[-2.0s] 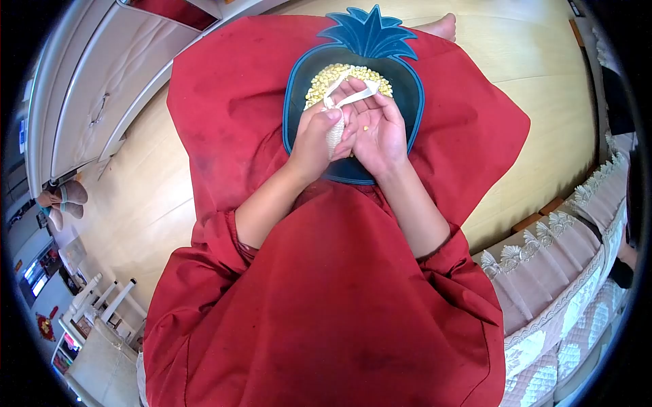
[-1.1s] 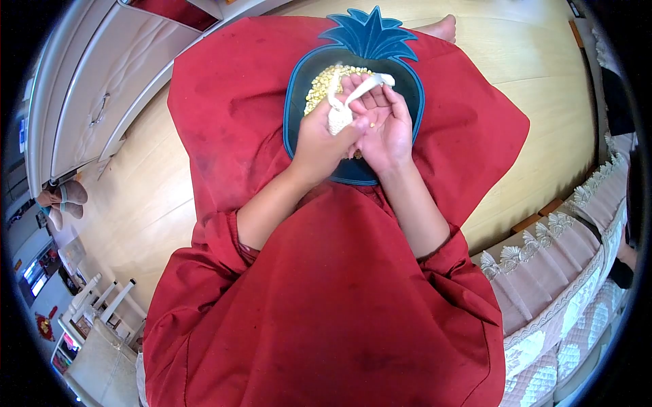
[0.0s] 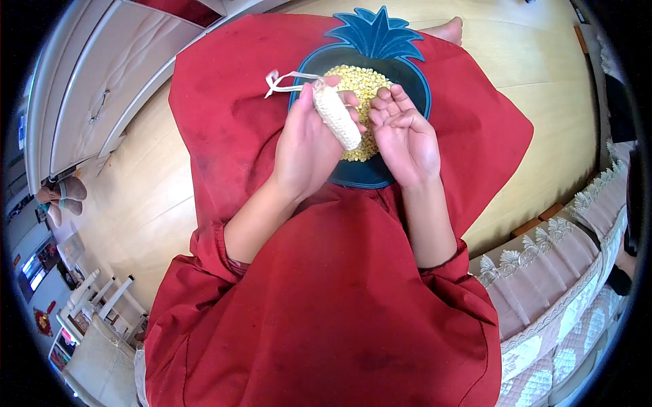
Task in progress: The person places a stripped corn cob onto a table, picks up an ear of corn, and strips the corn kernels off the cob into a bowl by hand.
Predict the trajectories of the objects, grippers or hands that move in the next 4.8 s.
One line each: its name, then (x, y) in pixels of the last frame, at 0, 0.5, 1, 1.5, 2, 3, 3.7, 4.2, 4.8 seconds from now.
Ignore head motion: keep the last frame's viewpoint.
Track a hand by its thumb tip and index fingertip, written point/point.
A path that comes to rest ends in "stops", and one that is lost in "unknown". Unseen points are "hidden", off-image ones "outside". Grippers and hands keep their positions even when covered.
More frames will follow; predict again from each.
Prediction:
stripped corn cob with husk strands: (337, 117) (356, 131) (307, 121) hidden hidden hidden hidden hidden hidden
short ear of yellow corn: hidden hidden hidden hidden hidden hidden (383, 120) (396, 123) (364, 136)
left hand: (301, 87)/(341, 79) (338, 91)/(367, 92) (310, 83)/(343, 74) unknown
right hand: (402, 110)/(395, 88) (398, 114)/(398, 76) (461, 95)/(405, 55) (388, 54)/(363, 55) outside unknown

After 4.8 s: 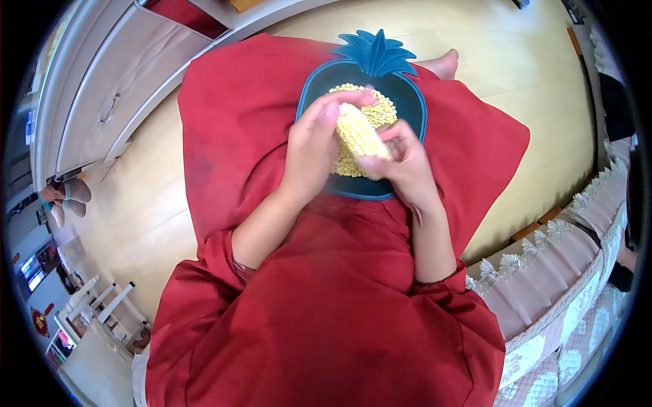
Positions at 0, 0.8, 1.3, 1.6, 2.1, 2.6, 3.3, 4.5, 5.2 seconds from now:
short ear of yellow corn: (362, 140) (365, 158) (361, 155) (363, 155) (358, 153) (358, 154) (369, 155) (343, 146) (357, 139)
left hand: (330, 100)/(361, 96) (355, 124)/(375, 125) (343, 121)/(372, 124) (351, 126)/(376, 129) (338, 125)/(372, 126) (348, 124)/(371, 132) (326, 106)/(359, 102) unknown
right hand: (365, 160)/(377, 135) (346, 161)/(351, 136) (345, 161)/(352, 139) (344, 159)/(354, 139) (343, 160)/(353, 140) (345, 161)/(357, 135) (348, 164)/(355, 138) (325, 151)/(334, 142) (372, 114)/(347, 119)

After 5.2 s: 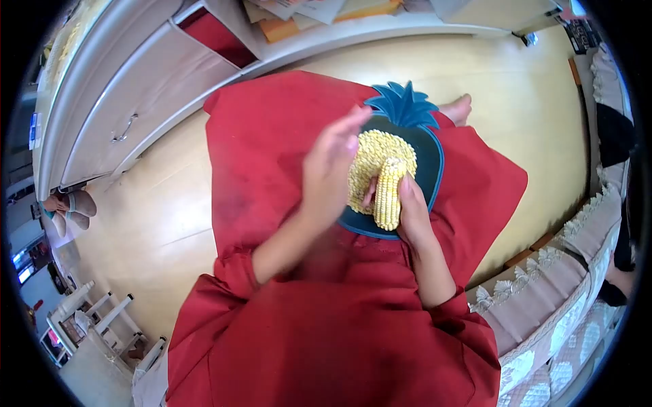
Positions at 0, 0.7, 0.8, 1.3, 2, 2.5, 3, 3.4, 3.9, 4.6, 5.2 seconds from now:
short ear of yellow corn: (388, 194) (395, 204) (397, 204) (397, 209) (391, 209) (388, 207) stops
left hand: (354, 138)/(359, 113) (384, 167)/(411, 174) (384, 168)/(413, 173) (388, 176)/(418, 172) (385, 165)/(409, 172) (378, 164)/(404, 165) (383, 173)/(401, 174) (372, 156)/(394, 164) (382, 167)/(403, 169) stops
right hand: (404, 174)/(378, 172) (413, 175)/(382, 180) (416, 175)/(383, 184) (414, 174)/(382, 190) (407, 175)/(377, 190) (402, 173)/(376, 197) stops

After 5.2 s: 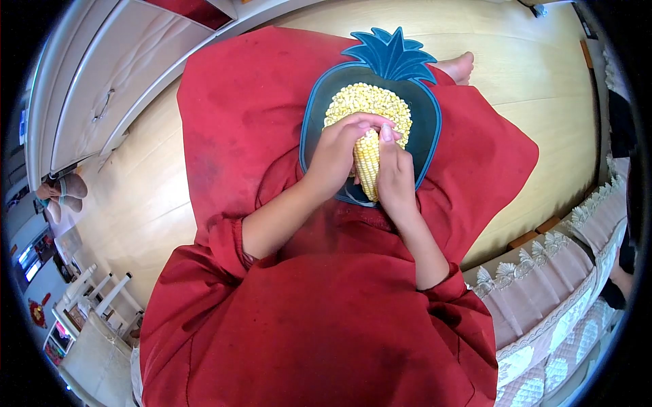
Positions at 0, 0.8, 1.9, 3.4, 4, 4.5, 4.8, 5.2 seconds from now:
short ear of yellow corn: (367, 165) (366, 165) (368, 164) (368, 165) (367, 163) (372, 164) (373, 165) (390, 165)
left hand: (363, 124)/(387, 125) (357, 128)/(381, 128) (359, 133)/(384, 127) (362, 123)/(381, 124) (356, 120)/(383, 123) (360, 113)/(387, 121) (365, 121)/(387, 125) (344, 97)/(377, 94)
right hand: (389, 131)/(359, 155) (388, 131)/(359, 156) (389, 131)/(358, 155) (390, 130)/(358, 155) (391, 128)/(358, 154) (398, 126)/(360, 149) (396, 126)/(359, 149) (415, 127)/(371, 146)

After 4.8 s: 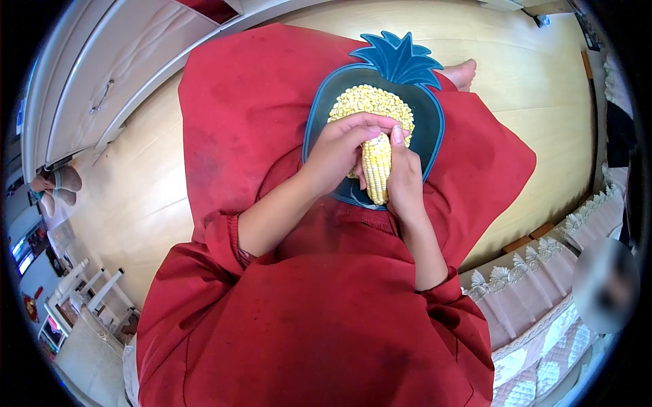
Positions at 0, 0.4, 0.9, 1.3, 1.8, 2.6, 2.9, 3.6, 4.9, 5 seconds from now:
short ear of yellow corn: (377, 168) (394, 168) (381, 167) (376, 159) (370, 150) (369, 152) (380, 154) (386, 164) (378, 171) (376, 173)
left hand: (371, 123)/(392, 128) (352, 99)/(384, 97) (85, 64)/(138, 6) unknown
right hand: (402, 130)/(364, 151) (420, 131)/(376, 149) (397, 129)/(369, 157) (390, 119)/(367, 142) (385, 114)/(363, 133) (382, 122)/(361, 135) (400, 116)/(373, 132) (419, 133)/(375, 142) (397, 149)/(377, 131) (393, 149)/(376, 130)

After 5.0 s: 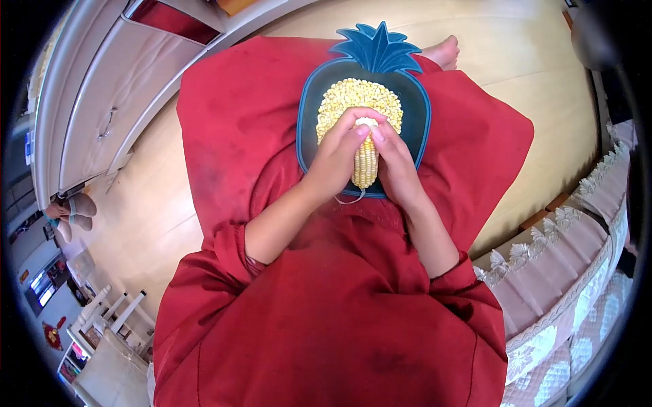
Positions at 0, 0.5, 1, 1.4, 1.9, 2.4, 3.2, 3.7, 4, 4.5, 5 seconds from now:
left hand: (363, 127)/(380, 120) (355, 120)/(380, 113) (364, 126)/(387, 118) (362, 123)/(382, 123) (367, 131)/(389, 116) (363, 122)/(386, 118) (366, 127)/(379, 120) (374, 132)/(382, 121) (366, 129)/(381, 125) (367, 125)/(384, 108) (370, 126)/(389, 113)
right hand: (376, 129)/(359, 115) (382, 126)/(361, 113) (388, 127)/(367, 116) (383, 128)/(364, 115) (389, 125)/(367, 115) (384, 128)/(367, 114) (380, 127)/(363, 116) (381, 128)/(365, 113) (380, 131)/(362, 115) (388, 129)/(373, 121) (393, 123)/(376, 109)

